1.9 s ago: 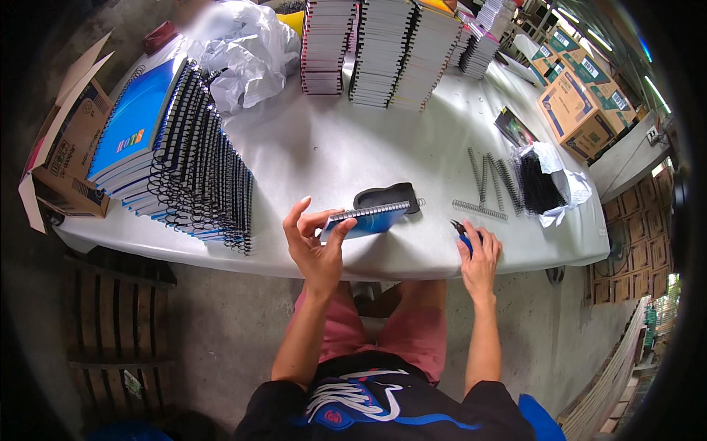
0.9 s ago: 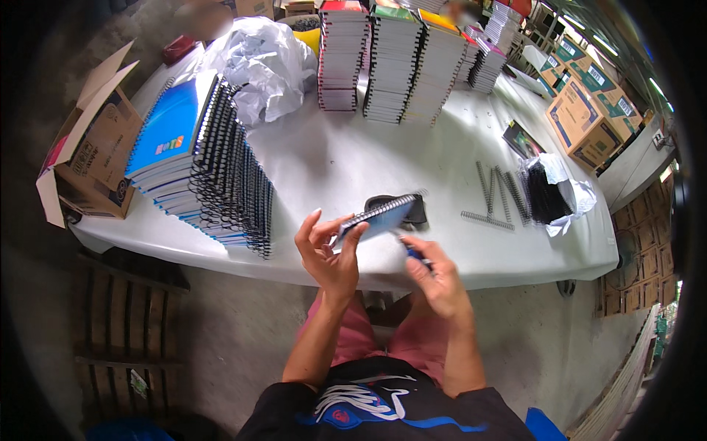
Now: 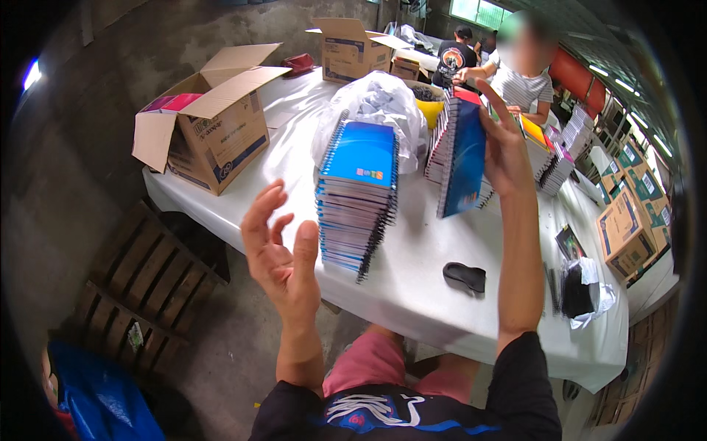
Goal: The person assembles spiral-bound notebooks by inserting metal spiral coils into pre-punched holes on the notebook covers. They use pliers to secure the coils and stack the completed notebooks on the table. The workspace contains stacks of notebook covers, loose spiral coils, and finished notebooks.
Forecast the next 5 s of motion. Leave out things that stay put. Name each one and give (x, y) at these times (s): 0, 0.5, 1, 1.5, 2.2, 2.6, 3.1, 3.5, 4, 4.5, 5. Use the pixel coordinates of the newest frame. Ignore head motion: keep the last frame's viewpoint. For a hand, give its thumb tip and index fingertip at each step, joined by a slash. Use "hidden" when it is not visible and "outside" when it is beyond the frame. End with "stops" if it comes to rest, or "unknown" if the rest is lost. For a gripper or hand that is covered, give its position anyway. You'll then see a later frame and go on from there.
blue spiral notebook: (464, 157) (385, 155) (393, 149) (391, 152) (396, 153) (419, 141) (407, 114) (381, 128) (322, 163) stops
stack of blue spiral notebooks: (357, 209) (357, 209) (375, 199) (385, 203) (389, 207) (391, 202) (391, 202) (365, 227) (337, 224) (349, 225) (349, 225)
left hand: (314, 229)/(270, 194) (362, 217)/(304, 166) (378, 205)/(327, 152) (356, 177)/(328, 149) (356, 191)/(322, 154) (309, 245)/(294, 209) (343, 266)/(325, 239) (328, 276)/(322, 257) (273, 227)/(288, 226) (285, 221)/(303, 222) (291, 220)/(307, 224)
right hand: (481, 110)/(475, 86) (353, 150)/(310, 149) (401, 111)/(386, 109) (398, 108)/(376, 121) (426, 111)/(383, 123) (417, 160)/(392, 163) (395, 240)/(392, 225) (384, 266)/(386, 244) (350, 309)/(353, 299) (333, 306)/(336, 304) (325, 304)/(329, 301)

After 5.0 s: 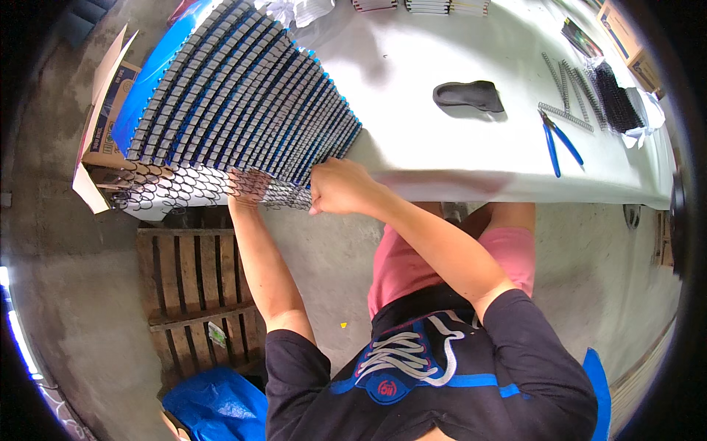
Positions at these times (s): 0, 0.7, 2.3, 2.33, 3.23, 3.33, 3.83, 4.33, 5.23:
blue-handled pliers: (556, 140) (556, 140) (345, 194) (346, 193) (345, 187) (343, 187) (336, 190) (344, 187) (344, 186)
bunch of black coil offcuts: hidden hidden hidden hidden (315, 215) (317, 213) (298, 208) (295, 214) (309, 215)
left hand: (236, 144)/(258, 135) (267, 220)/(255, 200) (311, 201)/(309, 200) (311, 201)/(309, 200) (301, 218)/(306, 209) (298, 220)/(304, 205) (300, 198)/(304, 195) (302, 197)/(302, 194) (294, 214)/(300, 201)
right hand: (315, 209)/(319, 203) (558, 141)/(573, 119) (368, 195)/(364, 183) (369, 194)/(366, 183) (365, 190)/(358, 169) (361, 189)/(355, 166) (354, 197)/(351, 174) (364, 192)/(357, 172) (357, 191)/(351, 167)

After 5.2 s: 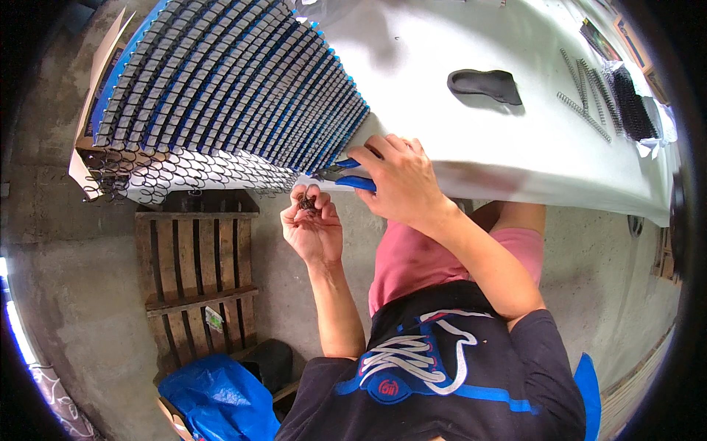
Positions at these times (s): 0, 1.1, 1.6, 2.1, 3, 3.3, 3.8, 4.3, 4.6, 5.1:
blue-handled pliers: (346, 174) (329, 178) (343, 174) (330, 172) (328, 168) (332, 166) (321, 168) stops
bunch of black coil offcuts: (308, 204) (280, 202) (284, 206) (286, 207) (273, 203) (274, 207) (274, 209) (284, 203) (277, 200) (270, 204)
left hand: (292, 202)/(299, 188) (283, 178)/(287, 177) (287, 183)/(287, 181) (289, 185)/(290, 183) (278, 182)/(278, 177) (278, 183)/(275, 175) (279, 185)/(277, 183) (254, 198)/(267, 171) (265, 184)/(268, 173) (268, 185)/(262, 169)
right hand: (360, 180)/(355, 154) (348, 185)/(340, 160) (357, 182)/(355, 152) (351, 175)/(345, 157) (345, 176)/(341, 153) (349, 177)/(345, 150) (339, 175)/(335, 150) (335, 171)/(334, 142) (337, 172)/(336, 150) (329, 171)/(330, 143)

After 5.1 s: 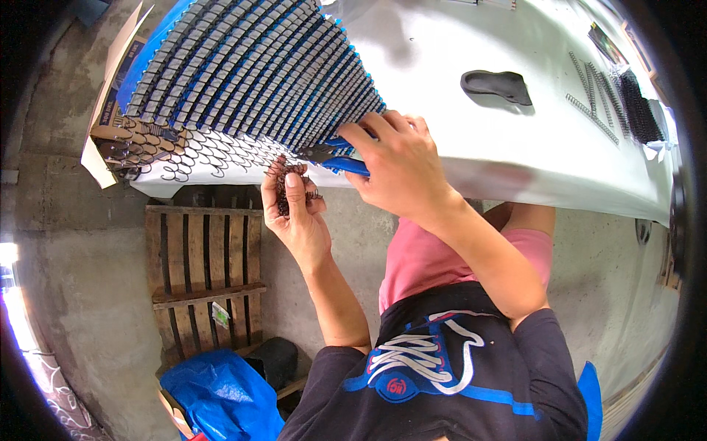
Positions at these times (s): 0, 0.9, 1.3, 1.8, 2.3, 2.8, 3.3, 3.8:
blue-handled pliers: (337, 157) (331, 153) (341, 151) (328, 151) (438, 162) (439, 179) (435, 176) (435, 170)
bunch of black coil offcuts: (288, 194) (287, 188) (281, 190) (280, 187) (218, 185) outside hidden hidden
left hand: (287, 175)/(281, 159) (280, 165)/(280, 158) (276, 169)/(269, 159) (279, 168)/(270, 156) (202, 173)/(203, 162) outside outside (161, 41)/(171, 36)
right hand: (347, 163)/(349, 136) (346, 161)/(344, 135) (357, 161)/(352, 129) (344, 159)/(343, 134) (439, 170)/(436, 146) (442, 178)/(440, 161) (437, 175)/(438, 157) (431, 175)/(435, 149)

